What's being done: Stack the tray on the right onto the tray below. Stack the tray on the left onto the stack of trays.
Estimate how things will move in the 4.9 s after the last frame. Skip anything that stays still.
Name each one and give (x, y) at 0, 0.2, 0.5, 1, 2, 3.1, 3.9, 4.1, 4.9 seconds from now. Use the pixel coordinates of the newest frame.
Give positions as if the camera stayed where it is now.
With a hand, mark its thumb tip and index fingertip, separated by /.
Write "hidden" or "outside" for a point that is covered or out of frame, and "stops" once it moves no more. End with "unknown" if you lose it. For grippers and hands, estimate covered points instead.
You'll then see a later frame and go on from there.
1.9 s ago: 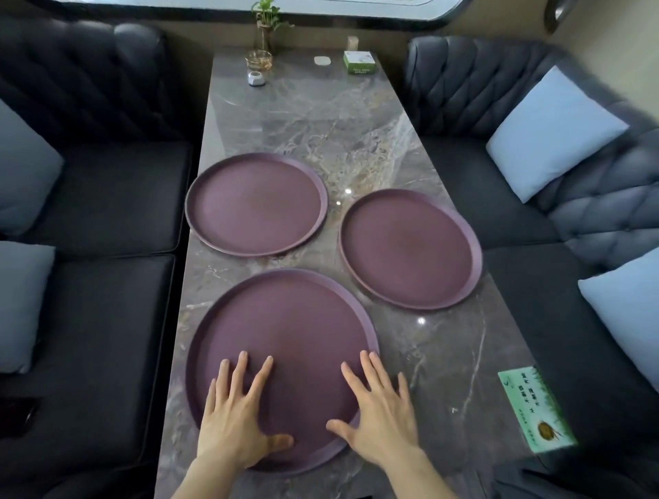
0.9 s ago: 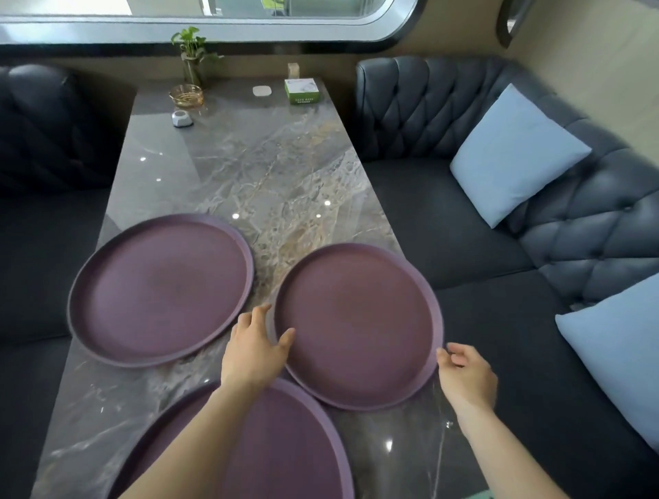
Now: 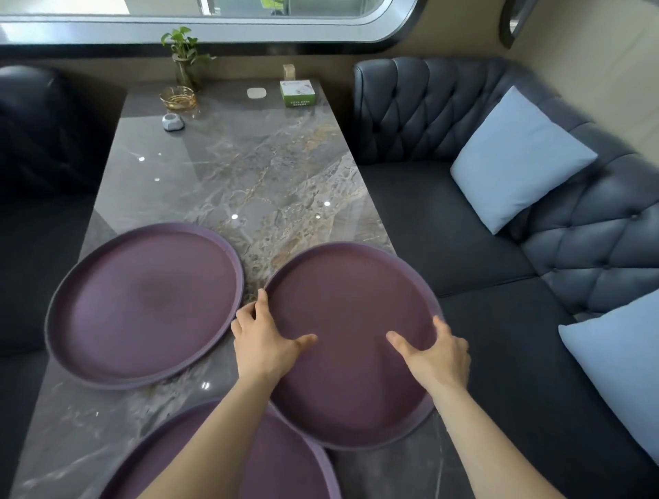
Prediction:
round purple tray: (352, 345) (321, 366) (270, 442) (262, 481) (293, 466) (293, 466) (293, 466) (293, 466) hidden
round purple tray: (145, 305) (145, 305) (145, 305) (145, 305) (145, 305) (150, 303) (142, 346) (148, 401) outside
left hand: (315, 333)/(257, 289) (264, 370)/(197, 329) (151, 474)/(101, 451) outside outside (89, 323)/(38, 316) (57, 351)/outside (40, 406)/outside outside
right hand: (389, 334)/(437, 317) (359, 358)/(411, 335) (289, 450)/(351, 413) outside/(328, 483) outside (203, 277)/(230, 257) (220, 298)/(258, 282) (237, 345)/(279, 326) outside

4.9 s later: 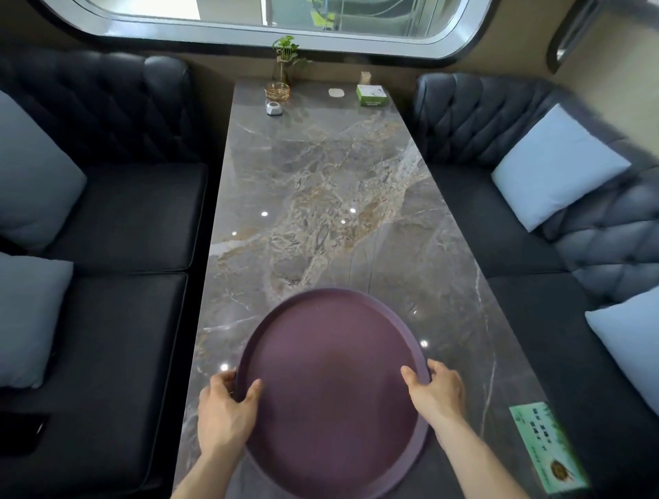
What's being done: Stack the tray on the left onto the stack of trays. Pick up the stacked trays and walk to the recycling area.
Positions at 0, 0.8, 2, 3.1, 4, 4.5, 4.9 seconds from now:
round purple tray: (333, 393) (335, 396) (335, 393) (325, 370) (263, 184) (317, 160) outside
left hand: (263, 382)/(239, 377) (244, 393)/(241, 380) (249, 386)/(244, 375) (275, 361)/(228, 328) (132, 154)/(13, 70) (164, 106)/outside (546, 184)/(389, 24)
right hand: (402, 367)/(429, 363) (431, 396)/(423, 383) (430, 388)/(428, 375) (381, 356)/(424, 335) (387, 135)/(481, 91) (486, 107)/(609, 55) outside

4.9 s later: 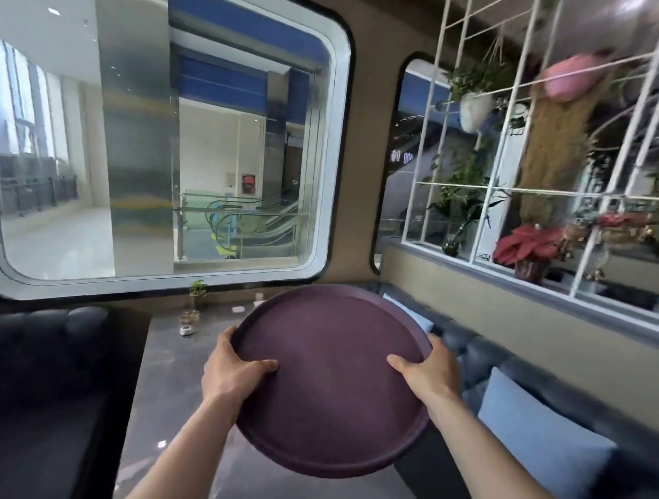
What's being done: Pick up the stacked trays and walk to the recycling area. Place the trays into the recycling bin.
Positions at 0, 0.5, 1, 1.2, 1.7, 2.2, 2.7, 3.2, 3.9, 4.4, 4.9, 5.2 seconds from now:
round purple tray: (332, 379) outside outside hidden hidden hidden hidden hidden hidden hidden hidden hidden
left hand: (281, 364)/(239, 327) (558, 443)/(488, 374) outside unknown
right hand: (389, 357)/(424, 337) outside unknown

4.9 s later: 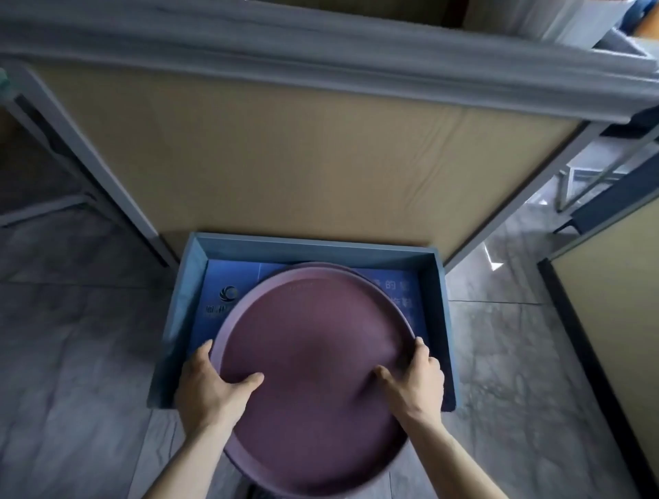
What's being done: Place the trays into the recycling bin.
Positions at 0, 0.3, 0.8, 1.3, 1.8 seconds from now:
round purple tray: (314, 380) (316, 369) (318, 358) stops
left hand: (264, 378)/(209, 345) (266, 364)/(216, 333) (288, 363)/(217, 329) (290, 363)/(218, 327) (296, 364)/(236, 316)
right hand: (377, 369)/(421, 341) (375, 356)/(417, 334) (366, 346)/(417, 325) (361, 360)/(415, 329) (351, 367)/(402, 316)

